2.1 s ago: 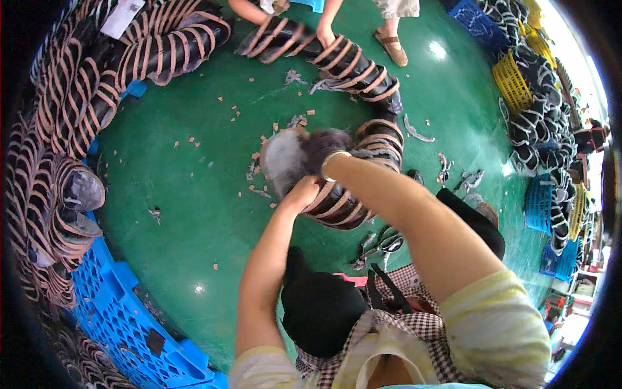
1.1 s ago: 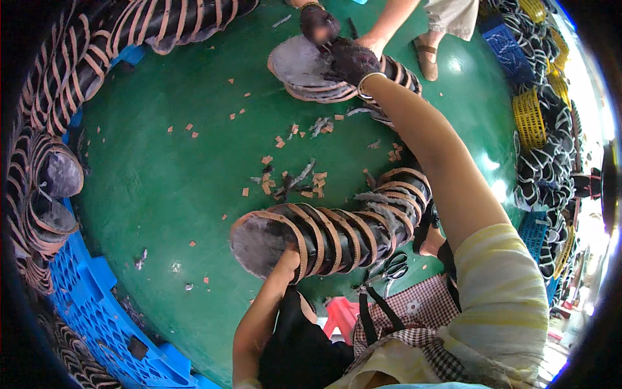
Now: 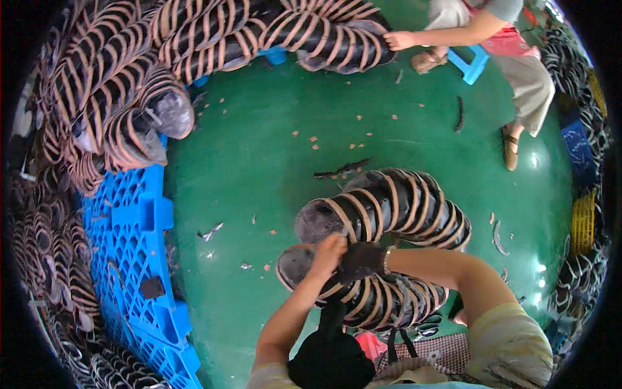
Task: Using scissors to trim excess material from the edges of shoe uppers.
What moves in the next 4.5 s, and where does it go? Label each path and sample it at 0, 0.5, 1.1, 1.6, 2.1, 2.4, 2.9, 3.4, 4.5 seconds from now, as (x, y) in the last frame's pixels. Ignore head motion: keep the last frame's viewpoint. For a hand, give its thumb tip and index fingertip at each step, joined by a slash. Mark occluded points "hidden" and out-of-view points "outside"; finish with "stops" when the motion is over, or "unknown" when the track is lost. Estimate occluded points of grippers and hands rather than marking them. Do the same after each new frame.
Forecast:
stack of nested black shoe uppers: (374, 300) (378, 296) (368, 297) (361, 296) (366, 292) (362, 293) (361, 294) (362, 289) (525, 368)
stack of nested black shoe uppers: (394, 202) (396, 203) (408, 203) (419, 207) (405, 204) (394, 203) (395, 202) (403, 202) hidden
left hand: (337, 238)/(339, 246) (351, 272)/(349, 270) (344, 259)/(347, 252) (330, 260)/(328, 263) (348, 265)/(346, 263) (343, 261)/(343, 260) (347, 252)/(349, 247) (349, 251)/(346, 245) unknown
right hand: (345, 272)/(344, 267) (356, 263)/(361, 260) (362, 261)/(360, 256) (349, 260)/(347, 254) (355, 265)/(350, 260) (354, 264)/(353, 258) (353, 251)/(350, 240) (380, 254)/(384, 247) (502, 384)/(510, 364)

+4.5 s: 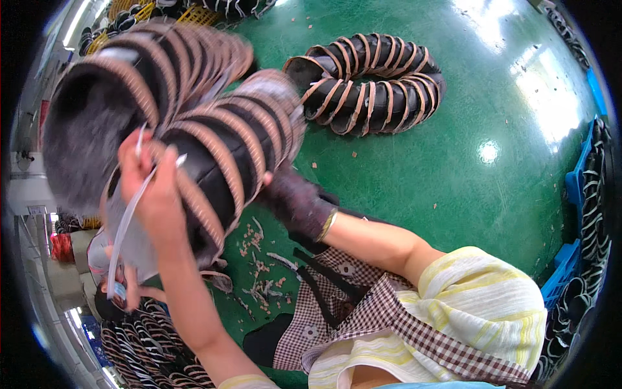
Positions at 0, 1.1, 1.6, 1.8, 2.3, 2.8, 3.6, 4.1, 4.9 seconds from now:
stack of nested black shoe uppers: (228, 156) (312, 162) stops
stack of nested black shoe uppers: (155, 78) (377, 43) stops
black-handled scissors: hidden (303, 220) (300, 216) (255, 223) (202, 240) (319, 107) (294, 104) (200, 223) (199, 272)
fur-lined black shoe upper: hidden (213, 278) (213, 278) (213, 278) (213, 278) (213, 278) (213, 278) (217, 270) (204, 305)
right hand: (266, 172)/(261, 153) (297, 211)/(300, 204) (297, 214)/(302, 210) (258, 213)/(262, 208) (197, 232)/(188, 213) (332, 117)/(321, 105) (305, 109)/(305, 105) (214, 243)/(208, 220) (220, 268)/(194, 260)

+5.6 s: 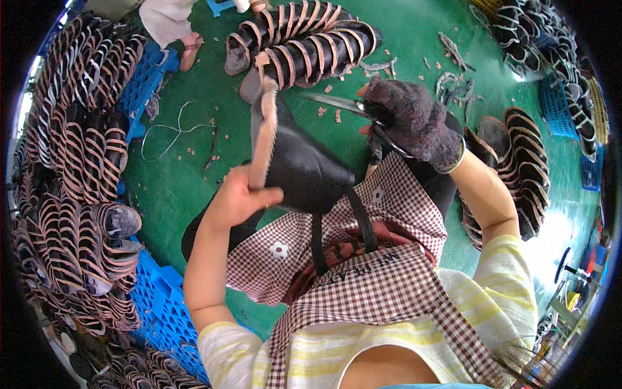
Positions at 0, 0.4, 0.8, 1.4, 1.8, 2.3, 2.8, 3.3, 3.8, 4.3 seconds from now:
black-handled scissors: (362, 109) (357, 144) (358, 137) (437, 106) (425, 96) (437, 76) (411, 93) (370, 98) (364, 92) (360, 92)
fur-lined black shoe upper: (290, 156) (281, 147) (307, 148) (376, 156) (379, 150) (361, 150) (324, 157) (314, 186) (325, 199) (326, 200)
left hand: (277, 192)/(269, 177) (249, 104)/(260, 99) (279, 107)/(289, 105) (362, 116)/(362, 108) (339, 141)/(337, 134) (280, 125)/(288, 126) (242, 141)/(258, 127) (224, 166)/(242, 147) (230, 167)/(250, 154) (229, 157)/(253, 145)
right hand: (368, 132)/(363, 97) (377, 136)/(362, 113) (369, 144)/(369, 112) (427, 115)/(428, 92) (416, 122)/(413, 95) (409, 95)/(406, 75) (390, 137)/(377, 95) (396, 103)/(384, 71) (389, 99)/(374, 62) (392, 96)/(375, 68)

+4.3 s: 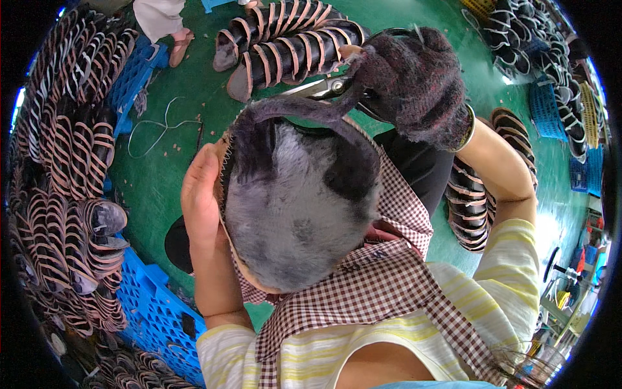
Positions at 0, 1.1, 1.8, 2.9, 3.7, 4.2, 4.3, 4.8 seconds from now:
black-handled scissors: (335, 86) (332, 87) (295, 70) (326, 67) (314, 137) (307, 141) (308, 141) (303, 158)
fur-lined black shoe upper: (299, 194) (267, 200) (262, 166) (261, 110) (250, 126) (253, 133) (255, 130) (270, 151)
left hand: (206, 151)/(229, 140) (254, 124)/(280, 122) (244, 85)/(259, 84) (214, 132)/(217, 108) (218, 148)/(226, 126) (266, 147)/(273, 135) (271, 148)/(279, 139) (221, 135)/(233, 139)
right hand: (369, 90)/(350, 61) (334, 58)/(339, 40) (301, 94)/(287, 56) (327, 77)/(329, 48) (334, 161)/(318, 115) (322, 175)/(317, 127) (319, 179)/(316, 129) (319, 177)/(317, 144)

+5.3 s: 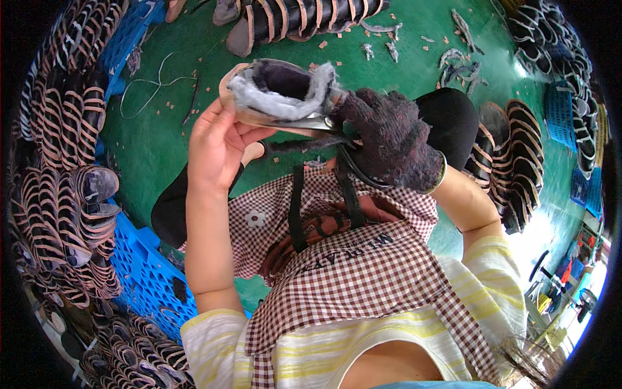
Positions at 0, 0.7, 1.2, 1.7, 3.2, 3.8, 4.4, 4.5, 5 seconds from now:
black-handled scissors: (328, 124) (361, 83) (374, 74) (377, 62) (406, 57) (434, 59) (399, 58) (363, 47) (336, 47)
fur-lined black shoe upper: (280, 95) (289, 88) (301, 84) (275, 97) hidden hidden hidden hidden hidden
fur-lined black shoe upper: (240, 38) (240, 38) (240, 38) (240, 38) (356, 105) (351, 105) (299, 100) (294, 98) (282, 105)
left hand: (223, 104)/(243, 88) (282, 138)/(287, 133) (236, 112)/(244, 112) (247, 91)/(251, 92) (319, 57)/(316, 51) (297, 69)/(297, 72) (224, 80)/(246, 69) (221, 85)/(242, 75) (230, 94)/(238, 95)
right hand: (336, 159)/(342, 115) (342, 95)/(329, 90) (338, 104)/(329, 86) (388, 83)/(387, 51) (400, 65)/(405, 35) (409, 92)/(412, 53) (382, 73)/(398, 39) (365, 71)/(383, 33) (358, 79)/(357, 42)

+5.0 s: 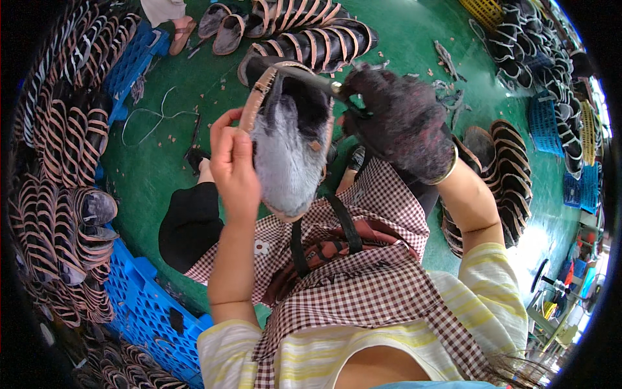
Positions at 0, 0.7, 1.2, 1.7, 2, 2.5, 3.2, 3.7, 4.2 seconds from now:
black-handled scissors: (336, 89) (334, 105) (302, 65) (342, 61) (349, 58) (321, 123) (305, 137) (293, 156) (308, 149)
fur-lined black shoe upper: (289, 141) (291, 195) (285, 164) (287, 114) (290, 104) (229, 116) (251, 127) (258, 144) (259, 140)
left hand: (245, 129)/(251, 130) (252, 124)/(263, 133) (239, 92)/(257, 94) (225, 144)/(233, 138) (234, 131)/(241, 120) (189, 150)/(190, 121) (239, 149)/(252, 136) (206, 122)/(219, 125) (204, 139)/(228, 124)
right hand: (354, 117)/(353, 85) (358, 91)/(336, 73) (321, 104)/(306, 57) (330, 52)/(328, 44) (337, 54)/(331, 44) (337, 139)/(327, 97) (316, 169)/(310, 119) (311, 176)/(309, 146) (317, 181)/(316, 139)

